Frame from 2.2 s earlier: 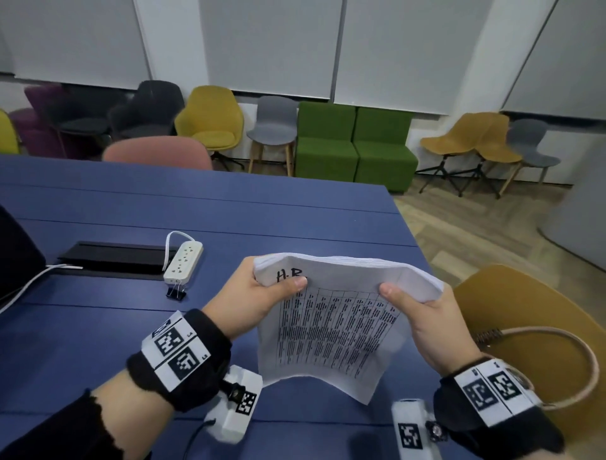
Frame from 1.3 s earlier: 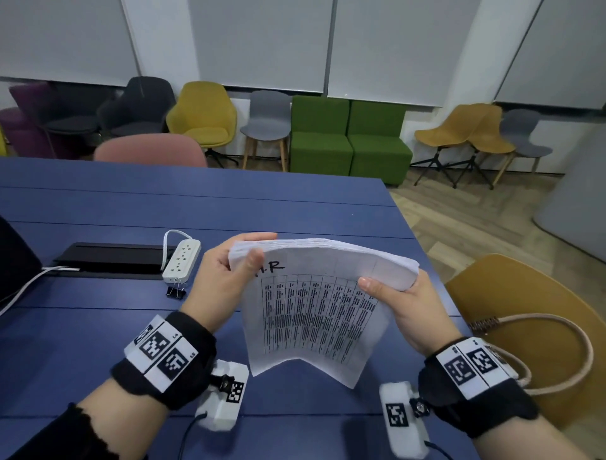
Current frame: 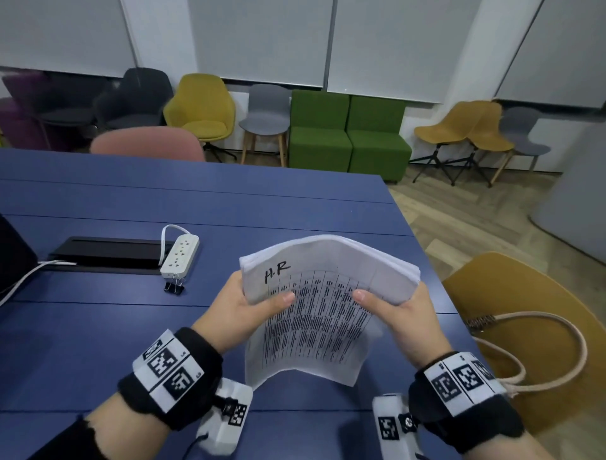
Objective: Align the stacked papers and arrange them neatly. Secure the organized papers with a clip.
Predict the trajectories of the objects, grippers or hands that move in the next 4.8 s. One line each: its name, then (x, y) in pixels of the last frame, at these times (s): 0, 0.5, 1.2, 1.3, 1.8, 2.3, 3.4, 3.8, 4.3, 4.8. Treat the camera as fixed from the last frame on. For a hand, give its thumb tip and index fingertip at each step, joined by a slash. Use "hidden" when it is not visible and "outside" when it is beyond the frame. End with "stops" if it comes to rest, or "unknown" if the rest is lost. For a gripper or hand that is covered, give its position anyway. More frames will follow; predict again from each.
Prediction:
stack of printed papers: (319, 310) (322, 313) (322, 295) (317, 298) (310, 288) (312, 288) (310, 293) (311, 294) (308, 296) (303, 300)
left hand: (294, 292)/(299, 269) (285, 262)/(296, 255) (289, 246)/(303, 246) (290, 255)/(301, 250) (189, 301)/(190, 271) (178, 312)/(177, 304) (303, 408)/(296, 366) (288, 262)/(278, 238) (283, 264)/(289, 243) (278, 238)/(281, 227)
right hand: (354, 293)/(358, 271) (370, 270)/(367, 262) (365, 258)/(363, 255) (363, 260)/(360, 258) (359, 256)/(358, 258) (360, 259)/(359, 252) (358, 256)/(358, 249) (353, 258)/(352, 254) (346, 266)/(347, 255) (345, 255)/(342, 244)

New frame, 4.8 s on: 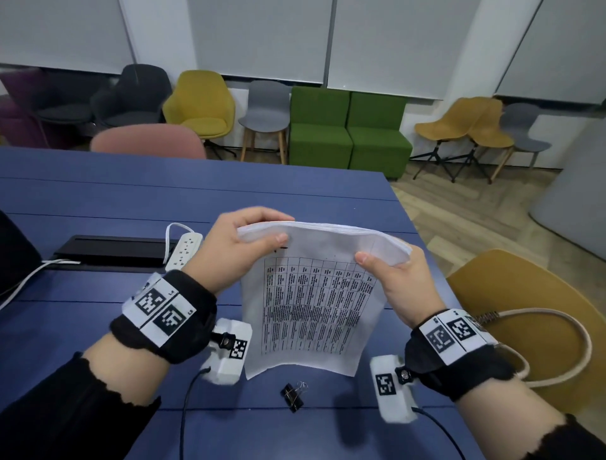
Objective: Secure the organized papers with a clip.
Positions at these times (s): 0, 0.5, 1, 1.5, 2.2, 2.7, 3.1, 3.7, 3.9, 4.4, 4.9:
black binder clip: (293, 396) (293, 396) (293, 396) (293, 396) (292, 397) (310, 363) (332, 253) (319, 223) (332, 229) (334, 238) (334, 236)
left hand: (289, 237)/(291, 226) (314, 228)/(302, 228) (313, 235)/(302, 239) (312, 231)/(305, 235) (310, 228)/(303, 232) (310, 229)/(304, 234) (312, 231)/(303, 234) (314, 233)/(321, 228) (315, 232)/(302, 234) (320, 232)/(312, 231) (282, 256)/(275, 231)
right hand: (356, 253)/(352, 243) (359, 259)/(360, 254) (320, 233)/(332, 237) (369, 236)/(376, 244) (295, 381)/(306, 386) (312, 365)/(327, 368) (342, 273)/(341, 241) (332, 229)/(334, 212) (336, 227)/(338, 211) (333, 227)/(329, 213) (328, 235)/(334, 218)

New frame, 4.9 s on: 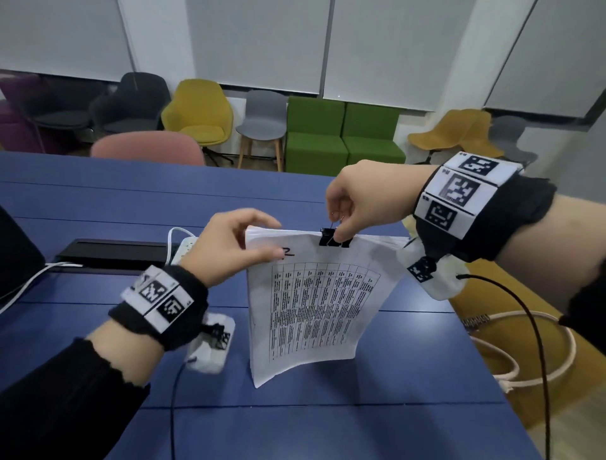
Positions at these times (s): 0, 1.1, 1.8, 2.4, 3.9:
stack of printed papers: (316, 300) (320, 300) (319, 297) (314, 319) (316, 330)
black binder clip: (334, 238) (337, 243) (331, 235) (313, 254) (316, 270)
left hand: (286, 257)/(279, 233) (282, 276)/(291, 271) (286, 327)/(285, 324) (285, 326)/(277, 327) (276, 383)/(268, 364)
right hand: (329, 237)/(334, 222) (335, 276)/(348, 256) (354, 337)/(347, 330) (363, 348)/(359, 345) (363, 390)/(364, 368)

